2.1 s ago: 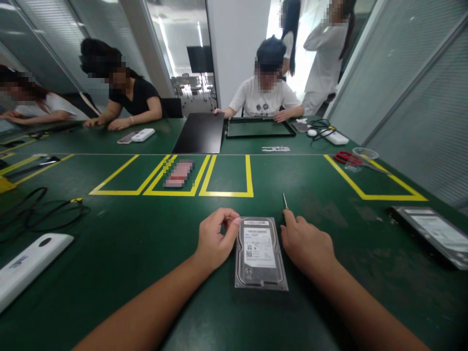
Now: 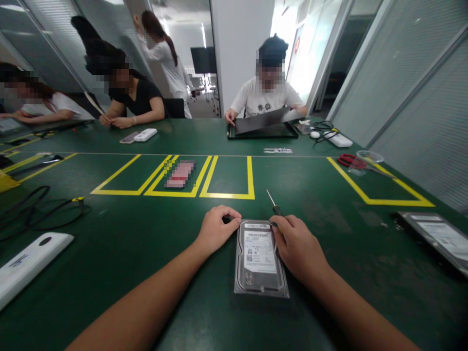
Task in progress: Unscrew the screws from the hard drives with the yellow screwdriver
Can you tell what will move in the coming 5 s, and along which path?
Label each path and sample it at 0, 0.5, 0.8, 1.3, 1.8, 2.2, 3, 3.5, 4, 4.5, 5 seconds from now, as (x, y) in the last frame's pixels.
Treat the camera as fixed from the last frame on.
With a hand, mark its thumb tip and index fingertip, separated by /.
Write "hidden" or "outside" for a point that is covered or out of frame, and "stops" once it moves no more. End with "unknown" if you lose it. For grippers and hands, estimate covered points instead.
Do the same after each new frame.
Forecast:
yellow and black screwdriver: (276, 210) (275, 211) (273, 212) (272, 214) (272, 214) (271, 214) (273, 212) (274, 205) (257, 189) (248, 196) (249, 198)
left hand: (238, 220)/(240, 220) (239, 219)/(240, 218) (238, 220)/(240, 223) (238, 221)/(240, 223) (240, 219)/(240, 223) (238, 219)/(239, 224) (238, 223)/(239, 223) (244, 231)/(240, 225) stops
right hand: (276, 227)/(271, 224) (275, 227)/(269, 225) (275, 228)/(269, 223) (273, 228)/(267, 224) (273, 229)/(266, 225) (273, 229)/(266, 226) (274, 229)/(268, 220) (272, 213)/(267, 197) (258, 186)/(265, 164) (247, 196)/(246, 181) (248, 199)/(248, 183)

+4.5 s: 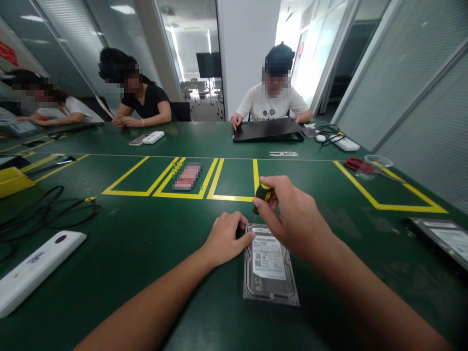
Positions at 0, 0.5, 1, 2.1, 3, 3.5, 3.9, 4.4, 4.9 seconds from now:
yellow and black screwdriver: (260, 199) (259, 201) (259, 201) (257, 204) (252, 204) (251, 202) (250, 205) stops
right hand: (259, 199)/(258, 184) (259, 202)/(259, 186) (259, 202)/(259, 187) (259, 199)/(257, 190) (251, 191)/(252, 191) (252, 190)/(251, 189) (248, 190)/(249, 193) (246, 191)/(251, 194) (246, 190)/(248, 189)

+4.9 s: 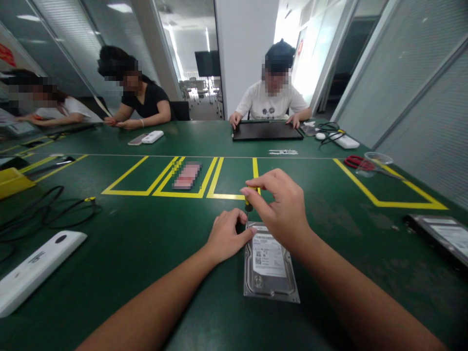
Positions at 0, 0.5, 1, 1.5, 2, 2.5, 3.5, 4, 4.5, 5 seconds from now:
right hand: (245, 188)/(247, 187) (244, 190)/(246, 186) (248, 189)/(247, 187) (251, 188)/(248, 186) (255, 189)/(248, 184) (253, 189)/(247, 186) (249, 188)/(249, 189) (245, 189)/(247, 188) stops

